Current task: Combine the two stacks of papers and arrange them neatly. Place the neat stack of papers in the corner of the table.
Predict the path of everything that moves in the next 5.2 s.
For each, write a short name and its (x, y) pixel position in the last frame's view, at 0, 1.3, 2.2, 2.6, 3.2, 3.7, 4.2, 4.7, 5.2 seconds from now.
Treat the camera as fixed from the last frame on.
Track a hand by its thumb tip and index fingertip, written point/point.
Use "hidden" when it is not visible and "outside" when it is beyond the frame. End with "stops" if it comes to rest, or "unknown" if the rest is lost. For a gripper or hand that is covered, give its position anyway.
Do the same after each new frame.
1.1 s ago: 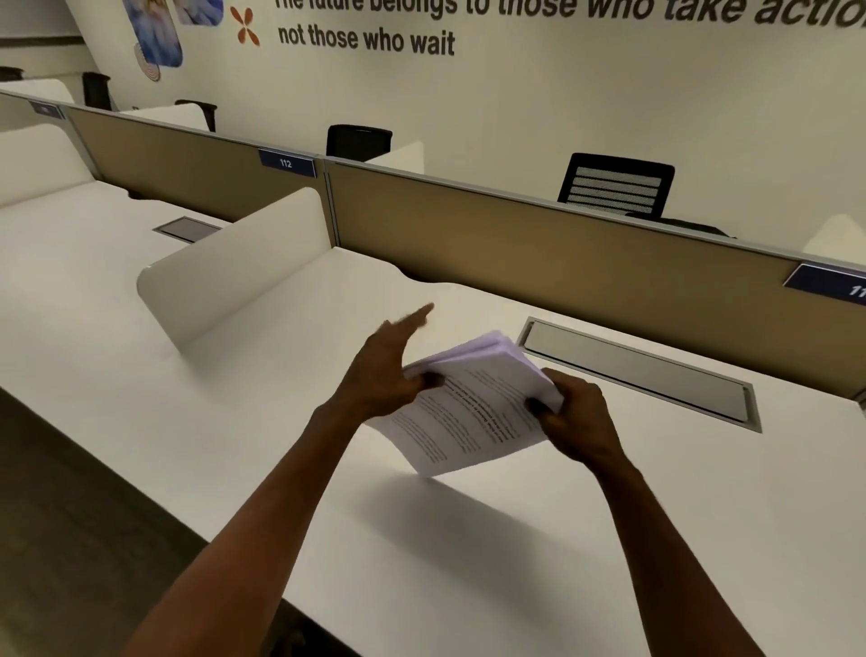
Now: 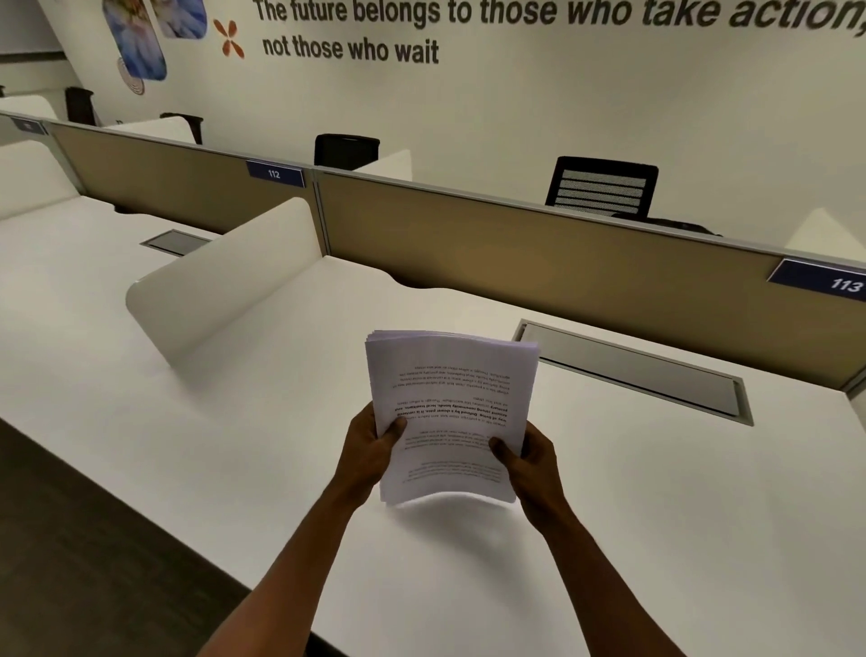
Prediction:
stack of printed white papers: (451, 417) (438, 409) (449, 439) (448, 437) (420, 391) (394, 397) (337, 424) (306, 372) (302, 362)
left hand: (407, 418)/(409, 402) (435, 360)/(430, 355) (385, 430)/(386, 424) (388, 433)/(387, 427) (370, 419)/(370, 409) (315, 400)/(267, 380) (303, 393)/(304, 378) (276, 339)/(273, 319) (283, 327)/(275, 323)
right hand: (491, 442)/(491, 419) (504, 408)/(492, 397) (509, 462)/(514, 443) (507, 468)/(515, 447) (491, 421)/(492, 417) (415, 413)/(426, 389) (381, 402)/(386, 402) (358, 355)/(353, 360) (352, 350)/(340, 353)

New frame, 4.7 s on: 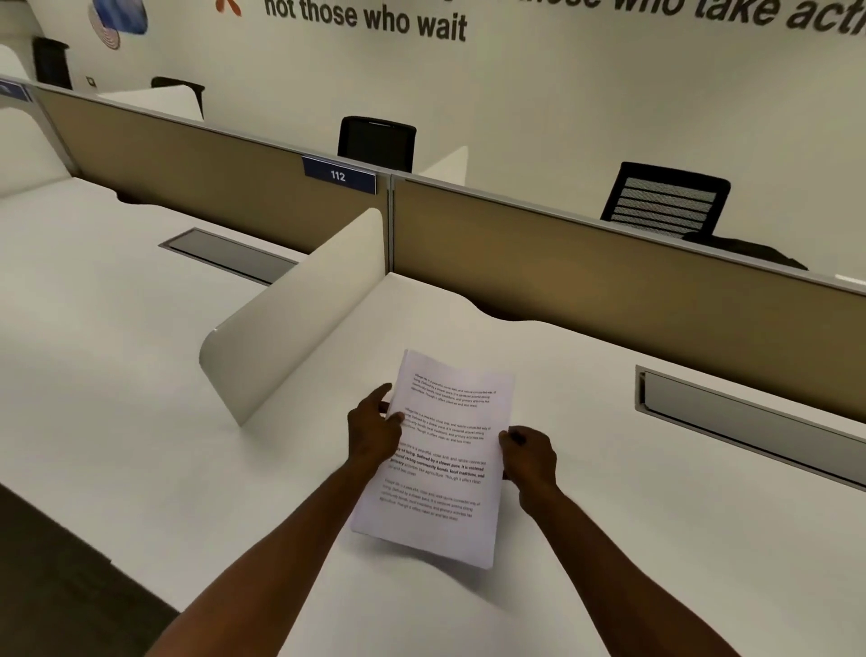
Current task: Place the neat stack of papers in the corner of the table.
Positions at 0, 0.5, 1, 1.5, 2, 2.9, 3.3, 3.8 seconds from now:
stack of printed white papers: (441, 456) (415, 430) (398, 340) (388, 321) (392, 325) (395, 325) (402, 321) (400, 319)
left hand: (400, 412)/(389, 383) (389, 384)/(371, 374) (380, 310)/(382, 301) (371, 287)/(363, 278) (376, 299)/(362, 291) (383, 299)/(365, 293) (394, 294)/(370, 278) (395, 297)/(366, 277)
right hand: (504, 434)/(498, 440) (472, 415)/(465, 422) (439, 338)/(429, 342) (423, 322)/(415, 322) (431, 330)/(424, 328) (430, 324)/(425, 326) (437, 318)/(434, 321) (435, 313)/(436, 319)

